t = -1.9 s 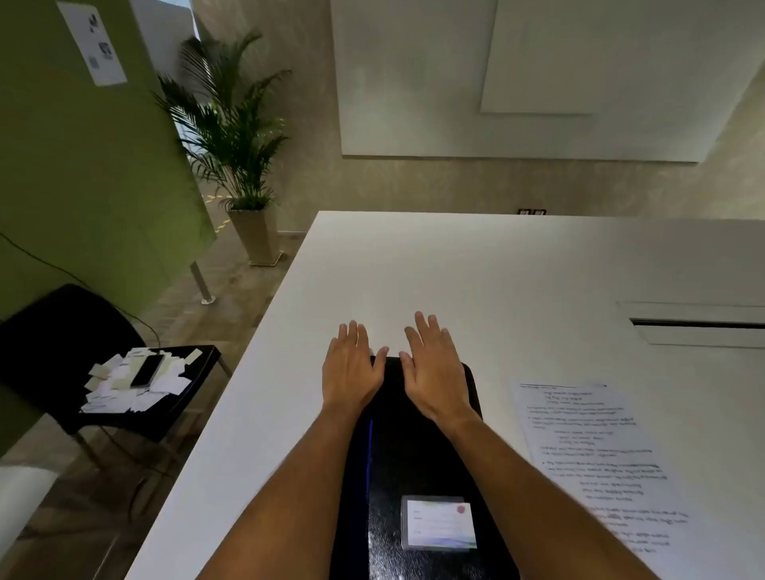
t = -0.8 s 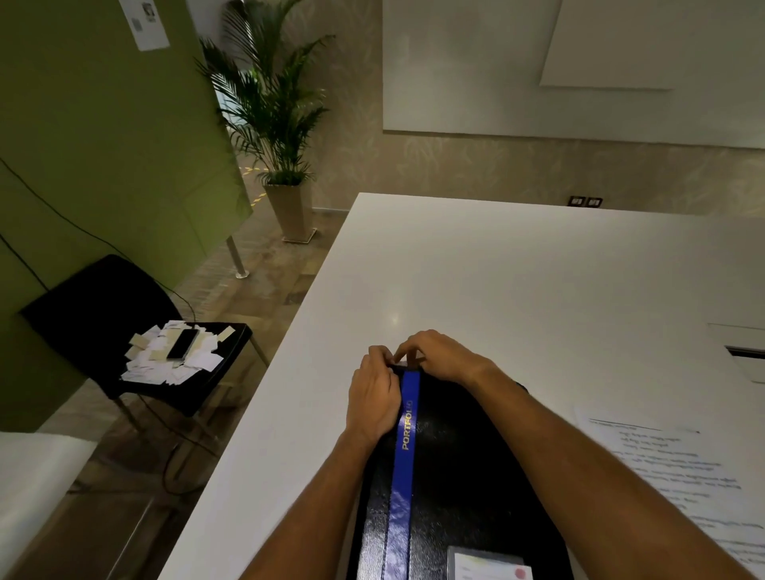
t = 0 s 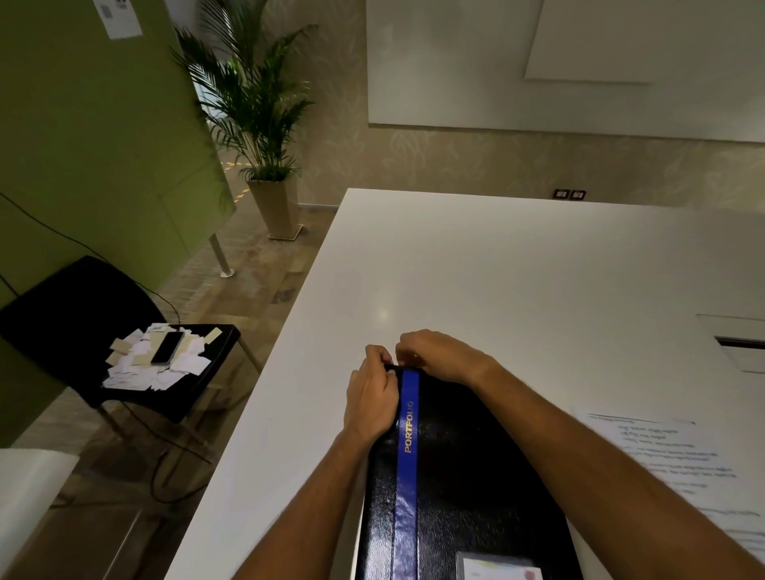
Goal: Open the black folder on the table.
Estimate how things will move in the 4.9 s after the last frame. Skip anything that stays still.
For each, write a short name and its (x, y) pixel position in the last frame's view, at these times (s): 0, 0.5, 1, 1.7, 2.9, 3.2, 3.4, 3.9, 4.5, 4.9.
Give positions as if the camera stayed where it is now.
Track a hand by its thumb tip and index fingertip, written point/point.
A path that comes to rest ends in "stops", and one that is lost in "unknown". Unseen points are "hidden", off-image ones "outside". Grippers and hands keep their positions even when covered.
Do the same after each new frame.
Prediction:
black zip portfolio folder with blue stripe: (459, 508) (462, 509) (464, 507) (465, 504) (462, 513) (463, 523) (466, 525) (465, 538) (468, 546) (473, 552)
left hand: (388, 369)/(389, 364) (405, 364)/(404, 367) (410, 369)/(403, 370) (407, 368)/(401, 374) (563, 547)/(554, 485) (567, 552)/(559, 491) (569, 555)/(560, 493) outside outside outside
right hand: (417, 362)/(412, 366) (465, 375)/(466, 375) (531, 380)/(532, 388) (576, 459)/(561, 456) outside outside outside outside outside outside

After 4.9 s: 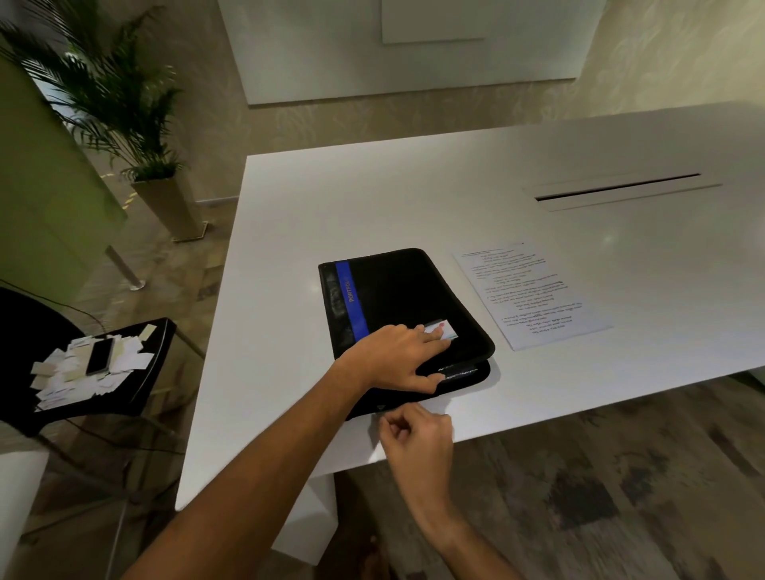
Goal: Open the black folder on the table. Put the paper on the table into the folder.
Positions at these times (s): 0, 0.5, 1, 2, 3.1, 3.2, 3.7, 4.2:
black zip portfolio folder with blue stripe: (398, 323) (402, 319) (397, 316) (326, 335) (331, 312) stops
left hand: (443, 373)/(449, 333) (446, 359)/(453, 323) (393, 343)/(393, 301) (241, 410)/(223, 374) (474, 266)/(448, 263) (474, 266)/(445, 259) (474, 264)/(455, 258) (481, 271)/(469, 263)
right hand: (382, 423)/(385, 429) (351, 436)/(357, 436) (435, 381)/(434, 376) (426, 400)/(427, 396) (571, 274)/(588, 280) (568, 272)/(582, 280) (544, 276)/(562, 269) (542, 280)/(566, 263)

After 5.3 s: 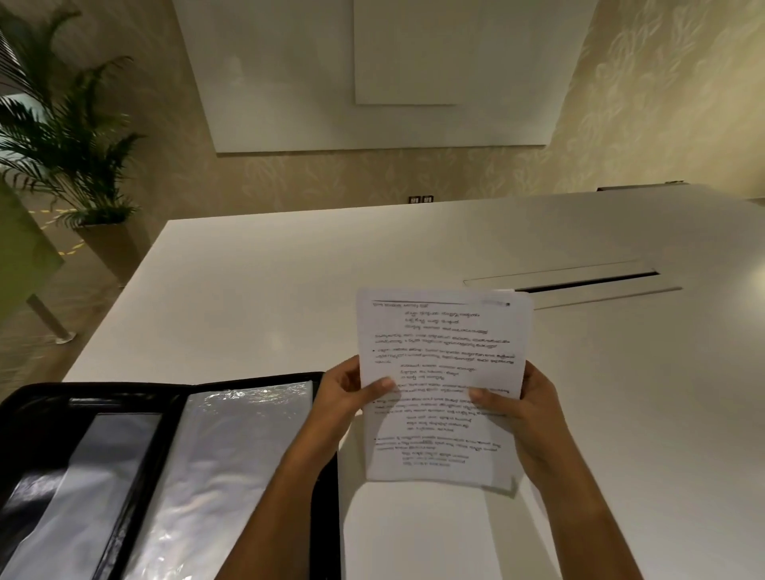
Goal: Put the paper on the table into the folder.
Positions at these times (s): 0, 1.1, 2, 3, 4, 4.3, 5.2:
black zip portfolio folder with blue stripe: (146, 484) (146, 484) (132, 498) (128, 482) (124, 479) (139, 486) (143, 488)
white handwritten paper sheets: (442, 385) (321, 354) (335, 283) (275, 276) (249, 317) (247, 318) (242, 324)
left hand: (395, 377)/(387, 358) (262, 328)/(287, 340) (241, 398)/(242, 396) (275, 384)/(280, 388) (236, 393)/(233, 397) (209, 388)/(205, 392) (201, 393)/(197, 391)
right hand: (466, 399)/(479, 363) (361, 358)/(365, 336) (346, 310)/(362, 292) (293, 303)/(305, 291) (281, 321)/(282, 307) (280, 320)/(279, 305) (277, 324)/(274, 309)

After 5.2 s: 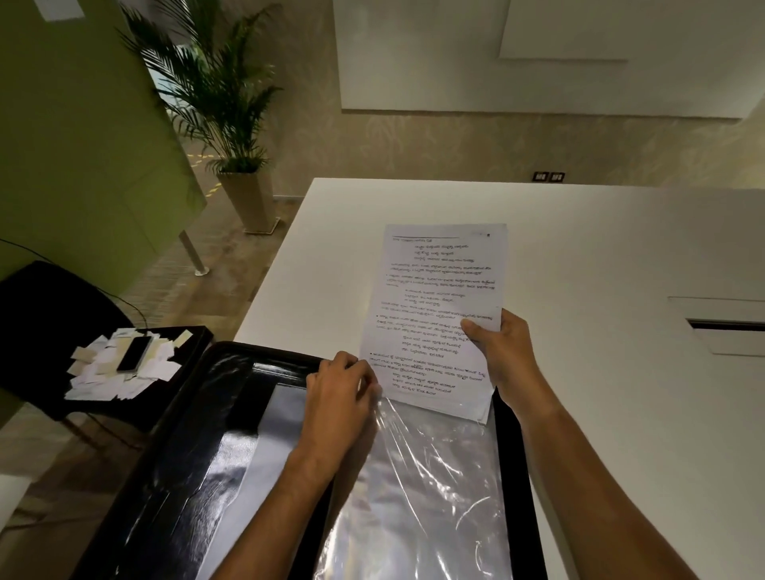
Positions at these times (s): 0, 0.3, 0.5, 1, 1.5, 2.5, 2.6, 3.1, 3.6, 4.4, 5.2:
black zip portfolio folder with blue stripe: (325, 478) (326, 479) (325, 479) (327, 476) (328, 475) (333, 479) (333, 480) (332, 479) (334, 480) (328, 486) (336, 491)
white handwritten paper sheets: (435, 319) (435, 320) (431, 324) (433, 320) (429, 314) (432, 360) (432, 373) (424, 406) (419, 440) (418, 492) (431, 516)
left hand: (373, 382)/(368, 379) (373, 381)/(370, 380) (377, 379)/(372, 379) (380, 383)/(375, 383) (381, 380)/(375, 385) (458, 387)/(450, 386) (459, 389)/(451, 384) (449, 393)/(447, 387) (450, 388)/(449, 386) (448, 382)/(448, 380) (457, 372)/(450, 373)
right hand: (463, 322)/(463, 304) (462, 322)/(464, 300) (461, 322)/(461, 301) (461, 313)/(457, 292) (459, 303)/(456, 282) (455, 362)/(450, 326) (449, 375)/(445, 334) (468, 370)/(453, 348) (466, 344)/(464, 344) (469, 380)/(459, 387) (472, 383)/(469, 377)

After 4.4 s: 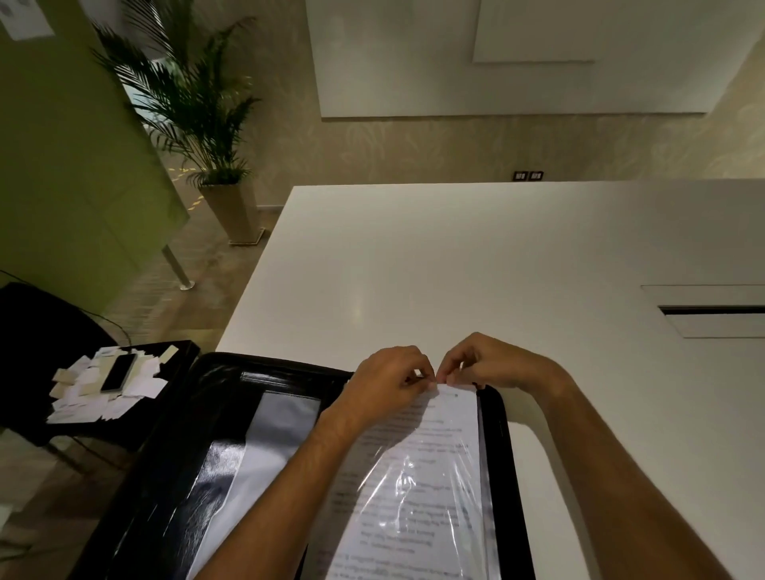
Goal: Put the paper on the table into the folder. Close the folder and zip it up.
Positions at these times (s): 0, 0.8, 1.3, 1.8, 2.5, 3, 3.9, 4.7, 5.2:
black zip portfolio folder with blue stripe: (313, 490) (322, 495) (305, 519) (308, 518) outside (431, 553) (433, 569) outside outside
white handwritten paper sheets: (404, 490) (417, 513) (410, 521) (410, 521) (410, 521) (410, 521) hidden hidden hidden
left hand: (428, 379)/(428, 378) (437, 370)/(431, 371) (310, 389)/(305, 371) (171, 440)/(144, 431) (242, 400)/(263, 358) (330, 541)/(336, 538) outside outside outside
right hand: (449, 376)/(439, 384) (452, 379)/(449, 373) (423, 470)/(423, 416) (408, 469)/(393, 439) (246, 513)/(284, 462) (508, 505)/(517, 511) outside outside outside

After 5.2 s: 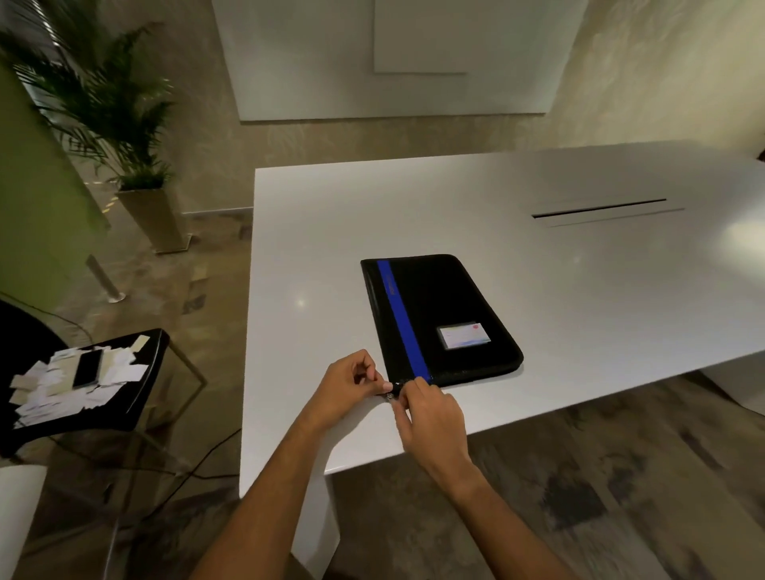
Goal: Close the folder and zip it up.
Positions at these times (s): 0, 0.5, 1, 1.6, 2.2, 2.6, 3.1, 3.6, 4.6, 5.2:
left hand: (390, 383)/(373, 382) (386, 397)/(379, 384) (378, 388)/(362, 383) (367, 388)/(357, 384) (508, 388)/(503, 345) (512, 375)/(503, 337) (501, 365)/(497, 332) (512, 358)/(500, 335) (470, 278)/(443, 267) (465, 281)/(440, 266)
right hand: (392, 404)/(404, 402) (400, 414)/(403, 414) (404, 405)/(412, 404) (504, 392)/(508, 395) (513, 383)/(520, 382) (519, 356)/(528, 360) (519, 363)/(529, 362) (507, 317)/(517, 322) (496, 290)/(505, 290) (474, 262)/(479, 262)

